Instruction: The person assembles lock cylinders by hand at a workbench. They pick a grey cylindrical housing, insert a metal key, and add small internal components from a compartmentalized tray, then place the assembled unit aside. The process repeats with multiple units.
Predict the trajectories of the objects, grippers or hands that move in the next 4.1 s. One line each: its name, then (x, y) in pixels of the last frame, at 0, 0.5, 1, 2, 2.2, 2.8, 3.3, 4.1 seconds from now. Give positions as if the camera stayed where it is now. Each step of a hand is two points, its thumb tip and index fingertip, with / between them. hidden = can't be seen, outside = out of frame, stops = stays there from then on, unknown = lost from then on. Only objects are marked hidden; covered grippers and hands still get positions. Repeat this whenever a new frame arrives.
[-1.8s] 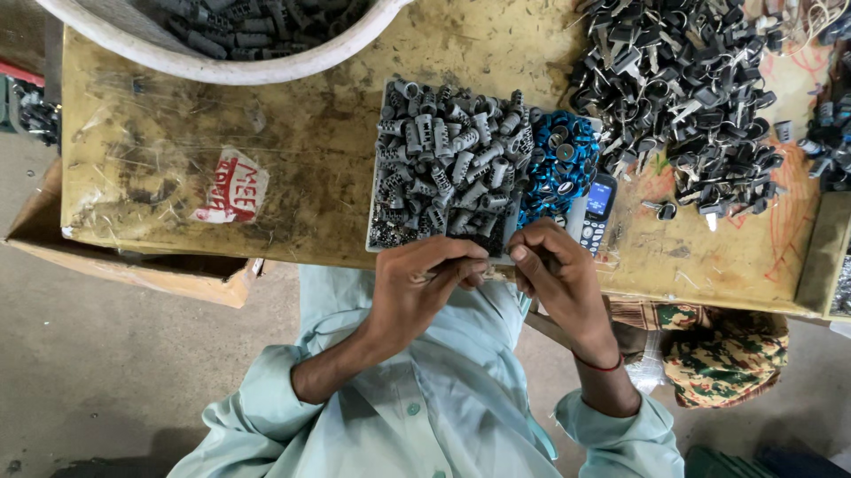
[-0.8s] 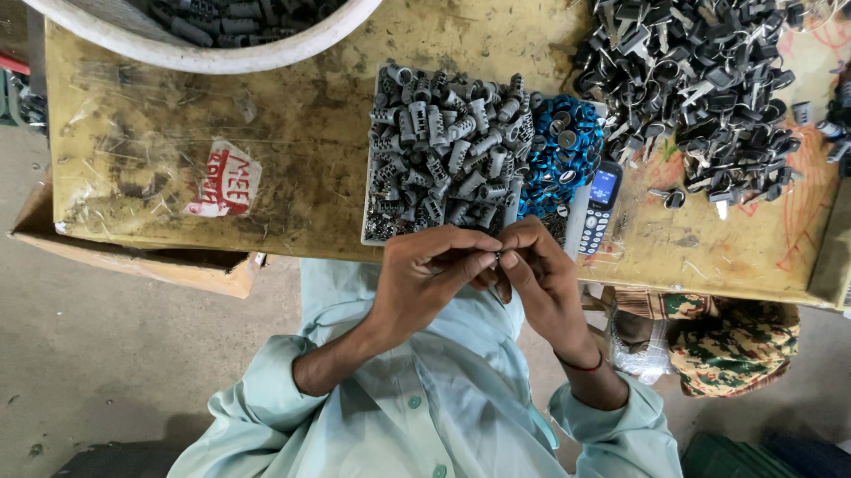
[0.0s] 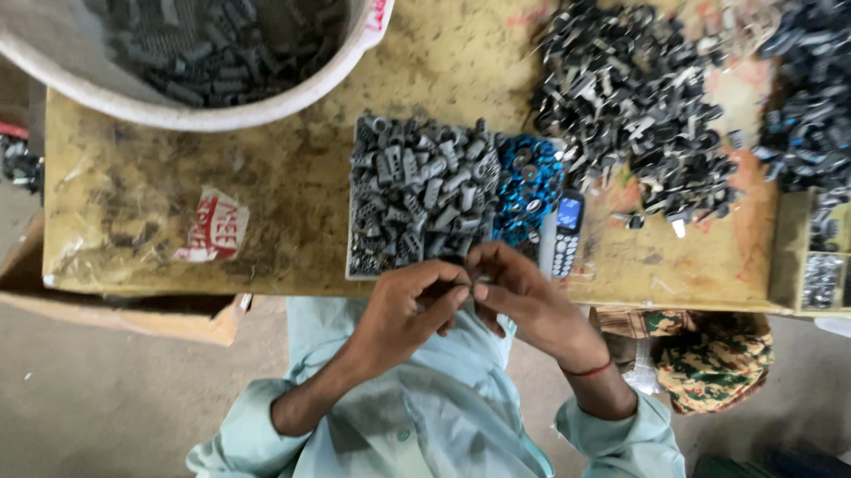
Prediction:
grey cylindrical lock housing: hidden hidden hidden hidden hidden hidden (439, 230) (443, 340)
small metal lock component: (471, 284) (428, 370) (429, 357) (440, 349) (440, 344) (430, 352) (450, 359) (435, 350)
left hand: (462, 299)/(466, 295) (419, 380)/(422, 366) (420, 366)/(421, 353) (428, 352)/(433, 336) (428, 345)/(433, 327) (418, 358)/(423, 352) (444, 370)/(444, 366) (432, 357)/(416, 363)
right hand: (487, 292)/(481, 273) (498, 316)/(500, 298) (509, 301)/(512, 286) (448, 356)/(454, 342) (450, 347)/(455, 336) (449, 347)/(448, 343) (448, 242)/(458, 222) (461, 344)/(444, 327)

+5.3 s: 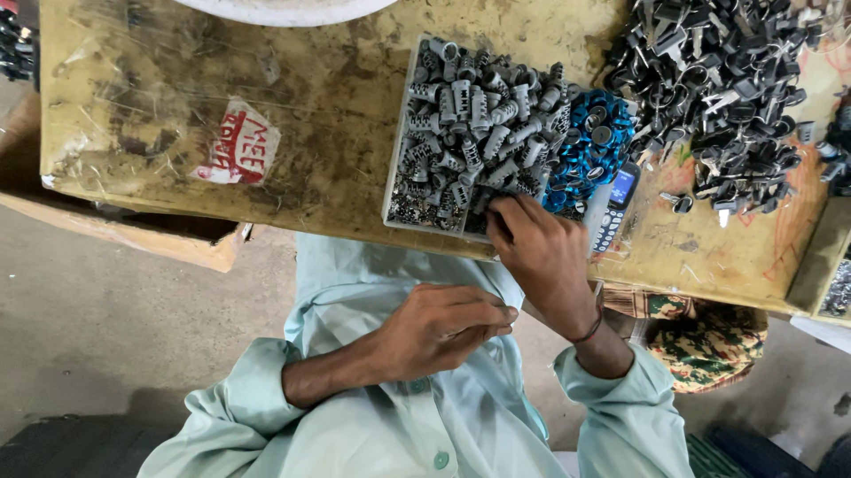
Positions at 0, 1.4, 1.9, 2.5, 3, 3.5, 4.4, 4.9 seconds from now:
black-headed key: (678, 202) (678, 202) (678, 202) (678, 202) (720, 192) (619, 277) (535, 274) hidden
grey cylindrical lock housing: (508, 315) (497, 312) (496, 273) (502, 271) (501, 278) (504, 263) (517, 277) (514, 280)
blue lock cap: hidden hidden (503, 282) (509, 283) (515, 283) (516, 265) hidden hidden
left hand: (498, 331)/(507, 321) (482, 327)/(493, 319) (468, 304)/(492, 290) (493, 289)/(510, 258) (504, 295)/(520, 269) (503, 276)/(522, 246) (488, 301)/(516, 264) (493, 300)/(507, 270)
right hand: (491, 218)/(497, 215) (544, 211)/(561, 208) (521, 283)/(516, 273) (509, 264)/(514, 248) (704, 202)/(718, 195) (627, 271)/(628, 262) (529, 280)/(537, 230) (537, 293)/(523, 240)

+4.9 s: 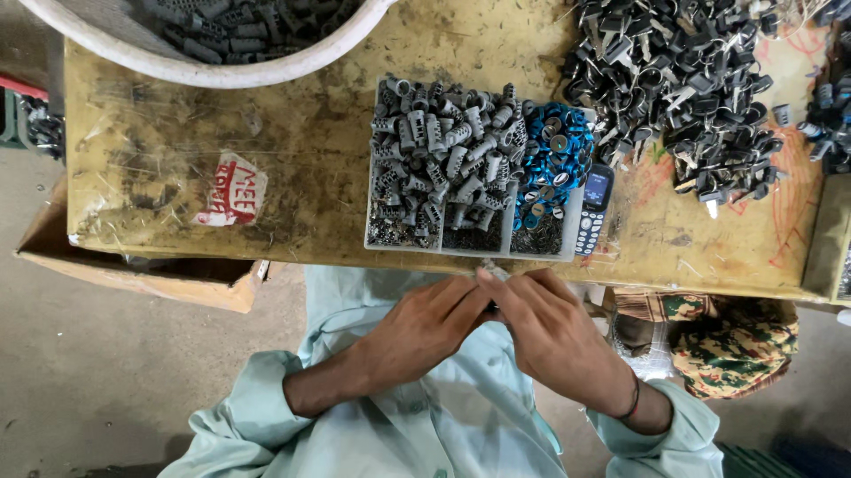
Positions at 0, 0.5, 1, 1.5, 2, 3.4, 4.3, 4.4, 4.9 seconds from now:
left hand: (477, 328)/(485, 299) (480, 347)/(496, 272) (398, 249)/(404, 234) (378, 260)/(400, 238) (419, 258)/(407, 247) (413, 249)/(405, 240) (482, 272)/(493, 256) (484, 273)/(493, 256) (470, 264)/(478, 254)
right hand: (515, 318)/(487, 272) (545, 299)/(566, 188) (503, 248)/(508, 240) (515, 249)/(504, 227) (506, 239)/(512, 230) (521, 236)/(519, 235) (507, 266)/(496, 266) (504, 266)/(496, 266) (495, 260)/(493, 247)

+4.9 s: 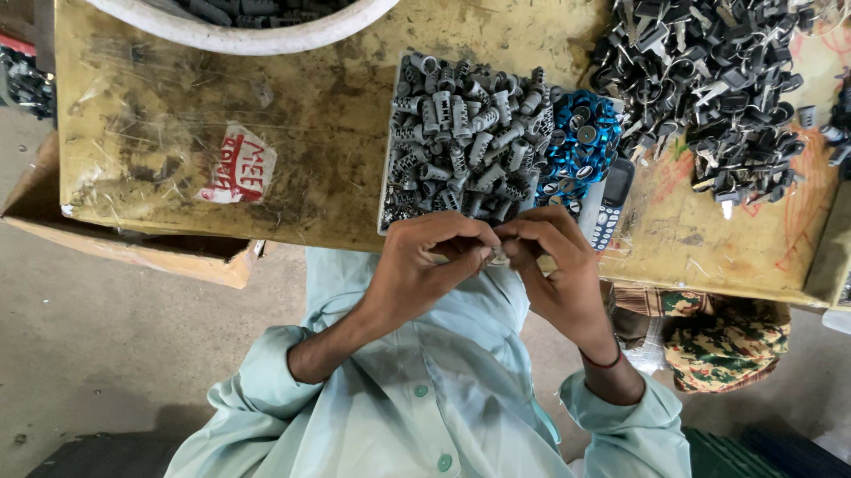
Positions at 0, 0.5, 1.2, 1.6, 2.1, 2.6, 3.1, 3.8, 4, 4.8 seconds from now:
grey cylindrical lock housing: hidden hidden hidden hidden hidden hidden hidden (507, 225) (507, 256) (496, 257)
small metal lock component: (499, 248) (504, 255) (485, 261) (491, 263) (501, 265) (497, 271) (484, 273) (491, 267) (497, 263) hidden
left hand: (482, 250)/(491, 241) (475, 265)/(499, 243) (480, 271)/(481, 259) (485, 271)/(485, 258) (487, 266)/(495, 264) (484, 270)/(489, 262) (475, 279)/(478, 278) (488, 275)/(489, 273) (492, 266)/(490, 267) (488, 261)/(476, 259)
right hand: (507, 247)/(506, 233) (502, 260)/(505, 250) (552, 234)/(556, 227) (557, 232)/(558, 224) (510, 270)/(521, 262) (504, 273)/(510, 266) (508, 270)/(510, 250) (512, 237)/(526, 215) (508, 266)/(511, 241) (512, 274)/(508, 252)

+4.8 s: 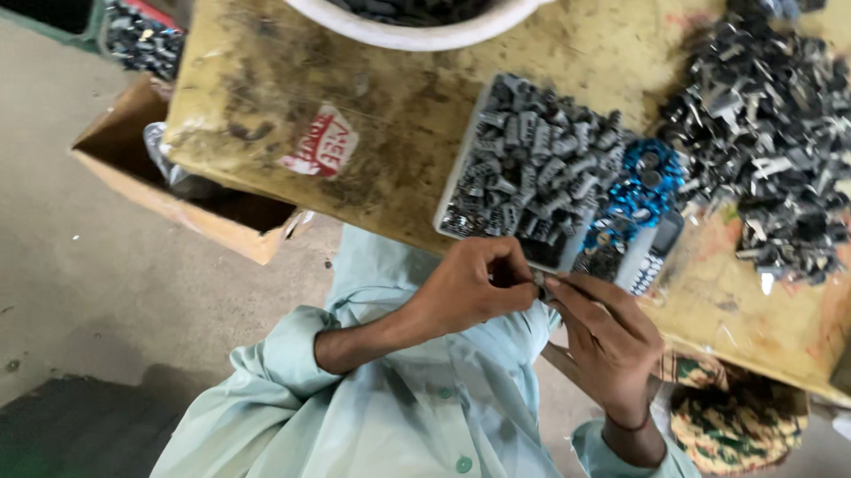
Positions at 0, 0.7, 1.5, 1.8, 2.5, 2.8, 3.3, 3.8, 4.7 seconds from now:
black-headed key: hidden hidden hidden hidden hidden (729, 225) (675, 335) (558, 318) (576, 316)
grey cylindrical lock housing: (543, 287) (534, 315) (531, 290) (533, 297) (540, 306) (531, 304) (544, 297) (530, 309) (542, 314)
left hand: (534, 289)/(522, 284) (528, 326)/(535, 312) (507, 303)/(529, 297) (509, 313)/(523, 304) (537, 322)/(556, 298) (535, 319)/(551, 297) (540, 307)/(570, 284) (524, 320)/(546, 297) (540, 325)/(562, 300)
right hand: (553, 306)/(558, 284) (610, 268)/(618, 261) (559, 313)/(566, 286) (555, 306)/(549, 289) (608, 326)/(608, 315) (718, 225)/(748, 219) (710, 314)/(694, 296) (561, 326)/(564, 280) (573, 322)/(598, 268)

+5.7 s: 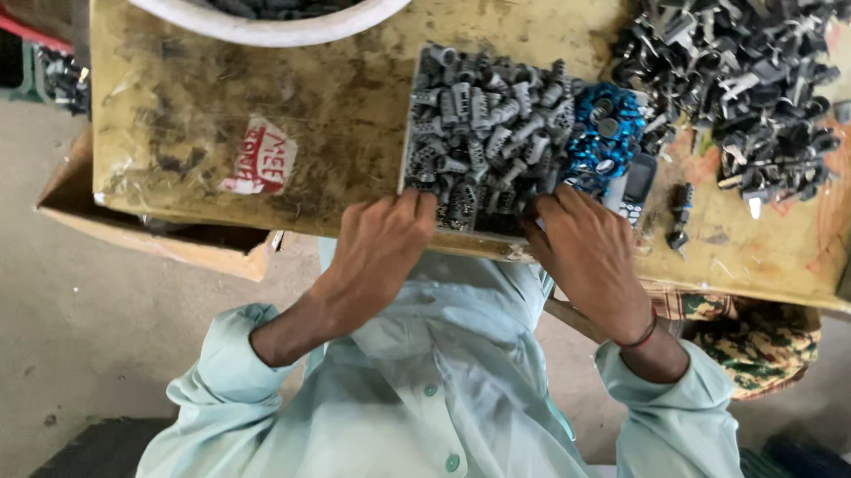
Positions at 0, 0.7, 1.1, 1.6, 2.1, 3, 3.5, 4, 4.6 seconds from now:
left hand: (404, 237)/(418, 216) (421, 232)/(412, 219) (424, 231)/(423, 219) (424, 229)/(423, 219) (439, 232)/(425, 220) (493, 269)/(501, 253) (494, 272)/(512, 256) (494, 271)/(506, 250) (502, 276)/(508, 262)
right hand: (527, 227)/(542, 220) (527, 234)/(533, 224) (533, 231)/(533, 222) (536, 231)/(535, 222) (536, 236)/(536, 229) (528, 275)/(522, 273) (525, 274)/(518, 275) (525, 275)/(530, 266) (581, 237)/(591, 217)

